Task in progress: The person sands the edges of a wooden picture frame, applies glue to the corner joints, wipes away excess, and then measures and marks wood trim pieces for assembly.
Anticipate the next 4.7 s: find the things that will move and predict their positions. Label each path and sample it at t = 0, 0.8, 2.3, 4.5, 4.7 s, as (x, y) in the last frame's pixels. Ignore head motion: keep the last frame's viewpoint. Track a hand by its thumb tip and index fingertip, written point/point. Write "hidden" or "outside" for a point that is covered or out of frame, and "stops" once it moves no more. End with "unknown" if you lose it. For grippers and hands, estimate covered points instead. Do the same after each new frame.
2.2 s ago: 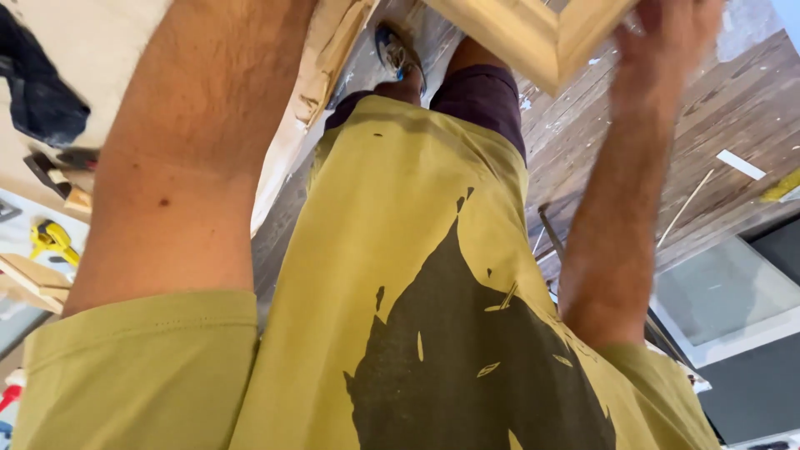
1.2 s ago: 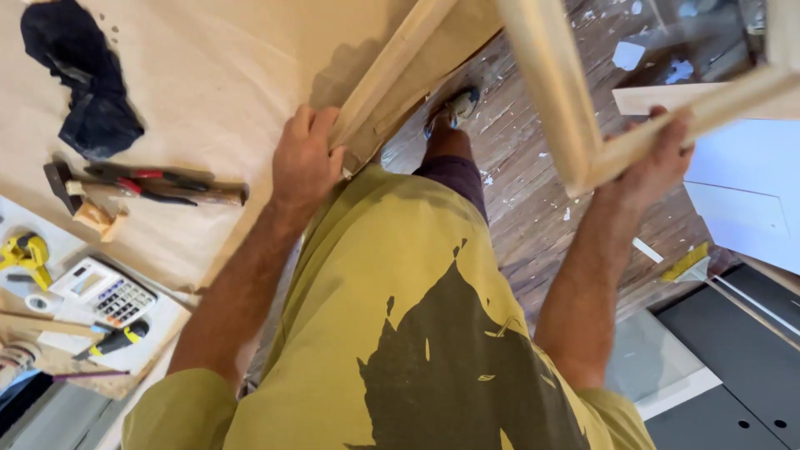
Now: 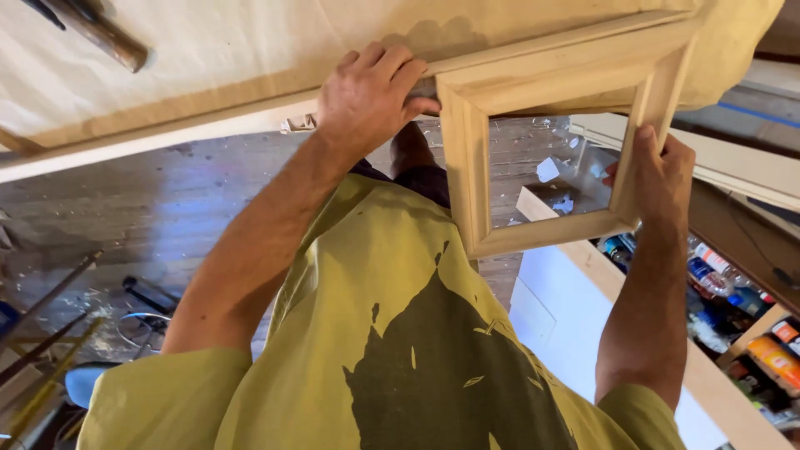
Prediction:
wooden picture frame: (560, 150) (551, 149) (556, 149) (476, 111) (490, 104)
long wooden trim strip: (294, 112) (305, 112) (456, 117) (265, 123) (264, 110)
left hand: (442, 107)/(415, 70) (431, 97)/(420, 64) (412, 91)/(419, 67) (411, 74)/(375, 51) (406, 66)/(380, 46)
right hand: (640, 123)/(628, 154) (632, 122)/(625, 157) (619, 136)/(615, 161) unknown

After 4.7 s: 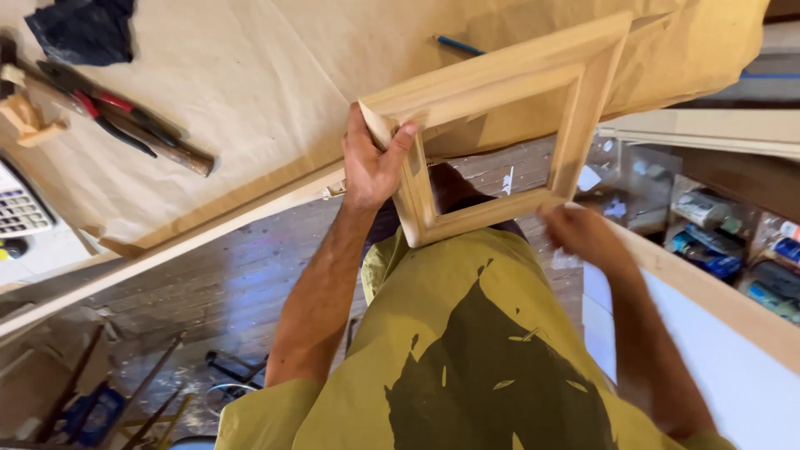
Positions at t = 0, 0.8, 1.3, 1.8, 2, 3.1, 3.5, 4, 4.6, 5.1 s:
wooden picture frame: (494, 138) (567, 183) (561, 171) (562, 167) (563, 164) (532, 182) (535, 181) (608, 197) (570, 173) (571, 174)
long wooden trim strip: (300, 191) (317, 194) (312, 194) (314, 190) (317, 189) (406, 163) (399, 171) (353, 189) (329, 193) (327, 190)
left hand: (413, 123)/(388, 112) (449, 160)/(431, 93) (455, 162)/(443, 118) (453, 151)/(444, 119) (455, 151)/(444, 119) (444, 158)/(444, 126) (447, 160)/(448, 129) (456, 158)/(451, 124) stops
right hand: (540, 197)/(545, 197) (633, 240)/(599, 242) (626, 227)/(595, 228) (625, 216)/(593, 219) (628, 214)/(595, 217) (615, 217)/(587, 221) (616, 218)/(589, 221) (698, 156)/(681, 170) (636, 115)/(633, 140) (635, 108)/(630, 118)

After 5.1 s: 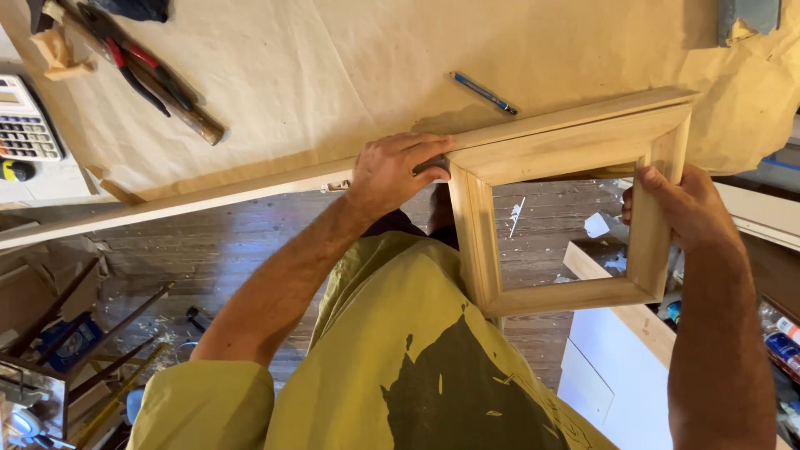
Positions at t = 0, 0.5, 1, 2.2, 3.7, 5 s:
wooden picture frame: (565, 219) (560, 219) (567, 215) (568, 215) outside outside
long wooden trim strip: (319, 179) (328, 178) (392, 173) (309, 182) (300, 179) (345, 169)
left hand: (451, 173)/(451, 143) (446, 171)/(452, 145) (450, 177)/(457, 146) (449, 174)/(451, 145) (433, 150)/(441, 143) (325, 178)/(309, 161)
right hand: (641, 168)/(636, 177) (640, 171)/(637, 175) (647, 170)/(627, 170) (639, 164)/(633, 179) (505, 109)/(526, 79) (511, 146)/(520, 128)

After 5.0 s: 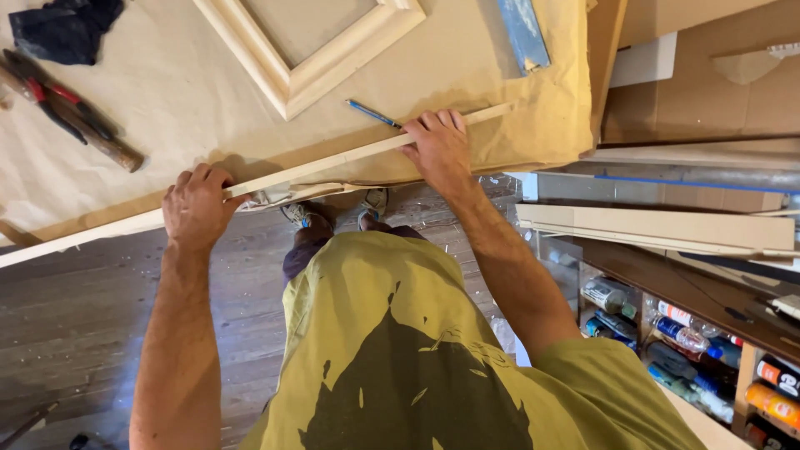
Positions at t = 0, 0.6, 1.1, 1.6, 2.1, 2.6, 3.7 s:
long wooden trim strip: (262, 183) (270, 181) (244, 189) (131, 285) (163, 271) (216, 224) (246, 186)
left hand: (244, 201)/(228, 183) (247, 200)/(231, 183) (251, 197)/(230, 184) (184, 253)/(173, 261) (171, 278)/(155, 278) (241, 224)/(231, 217) (279, 190)/(270, 179)
right hand: (404, 152)/(407, 134) (470, 129)/(488, 99) (467, 141)/(480, 108) (472, 87)/(487, 50) (398, 128)/(397, 103) (488, 148)/(495, 127) (506, 157)/(519, 135)

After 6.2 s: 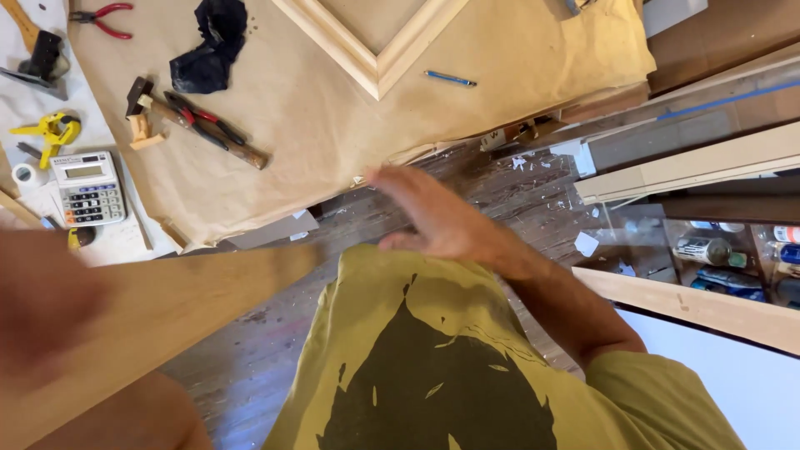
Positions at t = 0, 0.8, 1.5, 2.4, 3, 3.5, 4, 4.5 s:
wooden picture frame: (372, 15) (372, 15) (372, 15) (372, 15) (431, 16) (497, 9) (490, 13) outside
long wooden trim strip: (138, 319) (359, 189) (318, 182) (353, 126) (431, 105) (427, 114) (421, 119) (490, 43)
left hand: (117, 336)/(159, 309) (305, 301)/(307, 236) (247, 218)/(252, 222) (373, 161)/(380, 155) (411, 133)/(413, 131) (406, 138)/(411, 135) (405, 138)/(410, 136) (515, 99)/(498, 45)
right hand: (382, 250)/(374, 179) (520, 33)/outside (490, 135)/(480, 124) (430, 106)/(429, 90) (474, 61)/(452, 28) (520, 82)/(502, 52) (520, 86)/(499, 53) (522, 88)/(508, 52)

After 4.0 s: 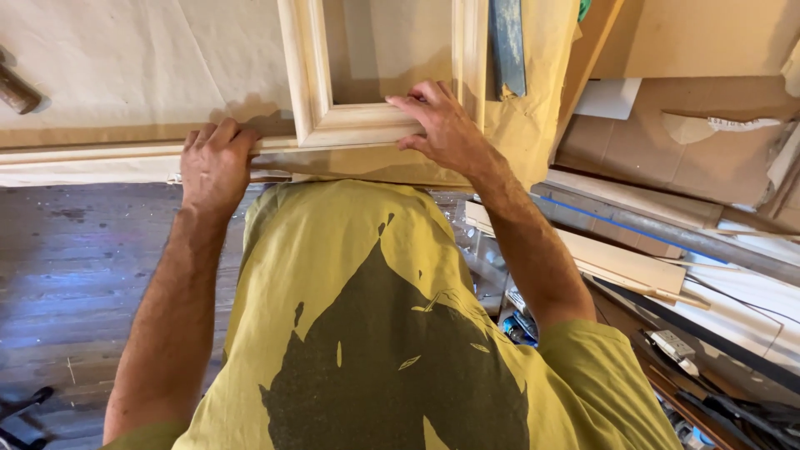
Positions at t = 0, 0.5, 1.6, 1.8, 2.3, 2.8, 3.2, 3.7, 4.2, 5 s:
wooden picture frame: (388, 53) (403, 30) (392, 52) (382, 57) (392, 74) (357, 73) (222, 71) (160, 76) (157, 73) outside
long wooden trim strip: (250, 149) (323, 142) (209, 143) (209, 143) (284, 154) (271, 153) (280, 154) (257, 154) (247, 152) (210, 159)
left hand: (248, 139)/(255, 139) (378, 165)/(377, 102) (382, 136)/(387, 107) (386, 137)/(395, 107) (385, 146)/(390, 103) (365, 161)/(347, 108) (264, 170)/(231, 110) (206, 171)/(163, 109) (209, 173)/(167, 109) (286, 88)/(256, 38)
right hand: (396, 146)/(390, 96) (400, 147)/(397, 104) (244, 107)/(242, 97) (271, 132)/(273, 123) (464, 150)/(485, 121) (465, 143)/(476, 130) (469, 145)/(476, 130) (467, 142)/(476, 128) (471, 141)/(477, 128) (473, 146)/(479, 129)

